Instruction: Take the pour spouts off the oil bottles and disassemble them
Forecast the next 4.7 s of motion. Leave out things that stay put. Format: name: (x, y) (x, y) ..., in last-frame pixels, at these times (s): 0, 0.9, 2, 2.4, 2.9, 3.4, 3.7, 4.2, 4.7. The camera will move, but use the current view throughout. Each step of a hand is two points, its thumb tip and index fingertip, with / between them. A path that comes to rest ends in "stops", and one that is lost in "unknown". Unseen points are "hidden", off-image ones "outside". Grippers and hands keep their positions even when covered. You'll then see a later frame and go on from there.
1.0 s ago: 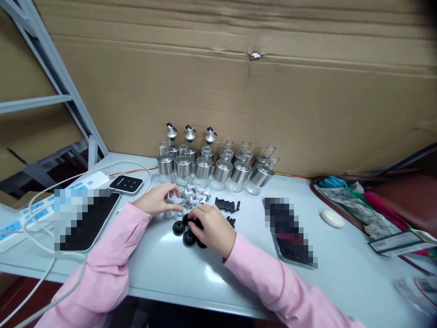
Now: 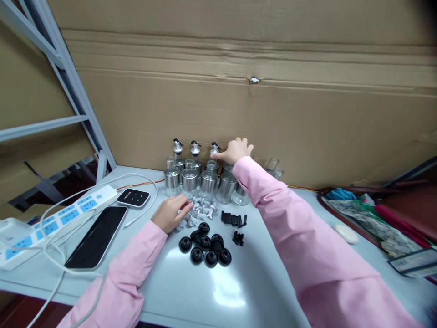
glass oil bottle with steel sleeve: (216, 168) (257, 146) (257, 237) (250, 232) (223, 181) (212, 172) (211, 172) (214, 167) (222, 165)
silver spout body: (215, 149) (290, 90) (211, 225) (203, 219) (193, 207) (195, 205) (194, 203) (199, 209) (225, 235)
black spout lever cap: (216, 144) (305, 67) (198, 213) (190, 213) (183, 203) (186, 201) (187, 199) (191, 203) (220, 226)
round black stopper: (230, 145) (278, 104) hidden hidden (201, 209) (202, 207) (202, 205) hidden hidden
left hand: (192, 204)/(188, 210) (179, 201)/(184, 202) (200, 222)/(201, 216) (192, 222)/(191, 216) (185, 208)/(184, 208) (188, 206)/(185, 208) (189, 204)/(185, 208) (195, 207)/(188, 211) (226, 229)/(215, 227)
right hand: (212, 154)/(225, 153) (278, 99)/(287, 105) (201, 235)/(201, 214) (195, 231)/(204, 195) (235, 143)/(231, 154) (215, 153)/(212, 159) (211, 158)/(209, 161) (210, 165)/(206, 166) (228, 223)/(222, 223)

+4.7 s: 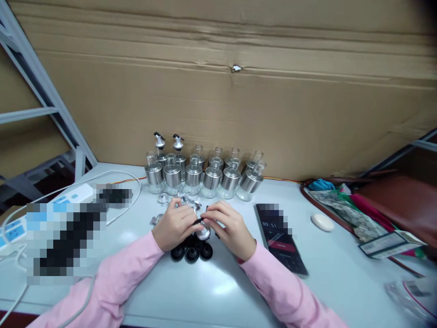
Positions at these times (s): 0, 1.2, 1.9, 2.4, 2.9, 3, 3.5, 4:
silver spout body: (202, 231) (199, 225) (197, 223) (198, 222) (198, 220) (199, 221) (201, 223) (202, 229)
black spout lever cap: (199, 221) (230, 213) (229, 210) (227, 216) (225, 216) (223, 216) (226, 215) (230, 213)
left hand: (203, 225)/(195, 223) (188, 223)/(194, 223) (188, 221)/(193, 221) (188, 220)/(194, 220) (188, 220)/(193, 220) (190, 221)/(194, 220) (197, 223)/(197, 221) (207, 245)/(204, 223)
right hand: (205, 219)/(200, 218) (236, 216)/(231, 214) (236, 219)/(228, 211) (230, 222)/(226, 217) (226, 223)/(226, 221) (226, 222)/(226, 222) (211, 226)/(209, 217) (208, 229)/(210, 230)

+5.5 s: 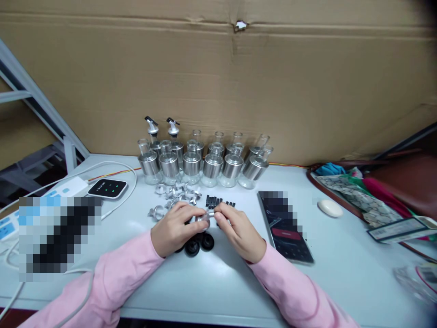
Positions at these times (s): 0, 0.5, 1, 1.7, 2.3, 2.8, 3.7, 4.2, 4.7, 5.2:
silver spout body: (203, 219) (199, 212) (197, 212) (202, 219) (205, 223) (199, 229) (193, 230) (195, 222) stops
round black stopper: hidden hidden hidden hidden (211, 223) (210, 230) (203, 232) (204, 222) stops
left hand: (201, 225)/(208, 225) (196, 218)/(202, 218) (194, 217)/(200, 216) (195, 224)/(205, 224) (205, 234)/(210, 218) (209, 246)/(208, 223) (202, 244)/(203, 229) (203, 237)/(205, 220) (200, 234)/(203, 216) (201, 235)/(201, 220)
right hand: (216, 212)/(217, 223) (223, 209)/(224, 207) (229, 211)/(226, 214) (215, 215)/(203, 212) (207, 226)/(215, 221) (207, 236)/(218, 233) (211, 234)/(201, 241) (204, 230)/(210, 231) (207, 233)/(205, 239) (207, 232)/(204, 237)

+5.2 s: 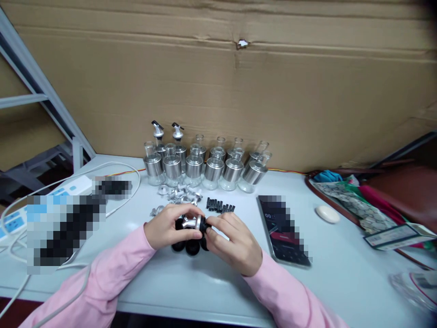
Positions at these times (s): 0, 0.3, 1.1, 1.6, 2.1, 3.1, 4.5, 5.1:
silver spout body: (193, 222) (192, 222) (170, 199) (170, 194) (170, 190) hidden hidden hidden
round black stopper: (203, 224) (202, 224) (234, 214) (214, 213) (209, 260) (204, 259) stops
glass oil bottle with steel sleeve: (180, 152) (180, 152) (180, 152) (180, 152) (180, 152) (180, 152) (204, 206) (194, 193)
silver spout body: (178, 133) (178, 133) (178, 133) (178, 133) (178, 133) (178, 133) (178, 197) (150, 198)
black spout lever cap: (178, 126) (178, 126) (178, 126) (178, 126) (178, 126) (178, 126) (176, 189) (145, 197)
left hand: (202, 234)/(202, 220) (201, 233)/(200, 221) (183, 207)/(180, 195) (173, 195)/(179, 188) (172, 189)/(177, 185) (164, 189)/(166, 179) (165, 223)/(165, 187) (143, 202)/(150, 196)
right hand: (208, 232)/(205, 237) (207, 234)/(205, 238) (236, 214)/(233, 213) (220, 221)/(213, 217) (219, 267)/(215, 260) (177, 140)/(190, 135) (179, 209)/(179, 192) (168, 198)/(168, 169)

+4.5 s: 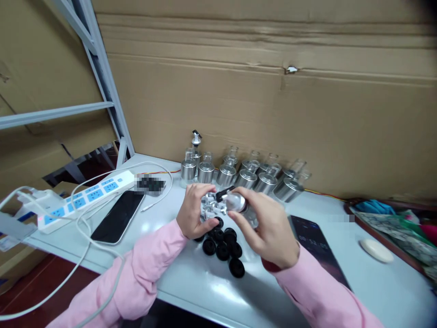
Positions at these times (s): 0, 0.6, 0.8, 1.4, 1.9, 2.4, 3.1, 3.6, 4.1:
glass oil bottle with steel sleeve: (251, 213) (243, 200) (242, 183) (210, 165) (210, 163) (215, 159) stops
silver spout body: (233, 200) (201, 198) (195, 186) (190, 176) (201, 179) (223, 210) (228, 223) (232, 229) (226, 227)
black spout lever cap: (223, 193) (191, 196) (186, 188) (183, 181) (192, 182) (225, 213) (240, 222) (246, 229) (270, 227)
left hand: (216, 222)/(216, 190) (196, 200)/(197, 196) (189, 189)/(187, 188) (188, 181)/(186, 176) (196, 184)/(195, 180) (223, 213)/(227, 206) (231, 227)/(231, 225) (235, 229)/(232, 229) (232, 226)/(231, 227)
right hand: (232, 212)/(231, 197) (223, 200)/(225, 174) (260, 155)/(256, 150) (212, 148)/(214, 144) (205, 154)/(203, 151) (229, 215)/(224, 202) (228, 232)/(236, 221) (251, 219)/(240, 228) (272, 219)/(267, 224)

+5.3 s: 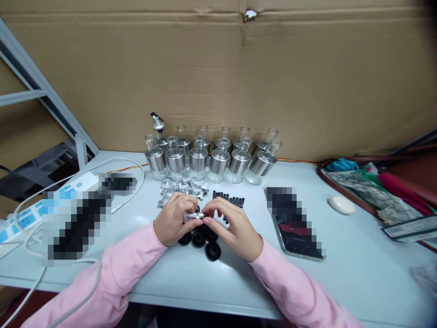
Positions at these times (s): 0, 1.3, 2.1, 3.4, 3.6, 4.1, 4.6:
silver spout body: (193, 216) (202, 219) (203, 219) (197, 218) (199, 220) stops
left hand: (201, 219)/(195, 214) (203, 218)/(204, 216) (202, 220)/(208, 219) (201, 221)/(205, 216) (203, 223)/(205, 218) (201, 221)/(207, 218) (203, 222)/(208, 221)
right hand: (206, 217)/(203, 219) (208, 214)/(206, 225) (210, 218)/(210, 229) (205, 217)/(202, 222) (207, 218)/(207, 228) (209, 220)/(205, 225) (208, 221)/(202, 226)

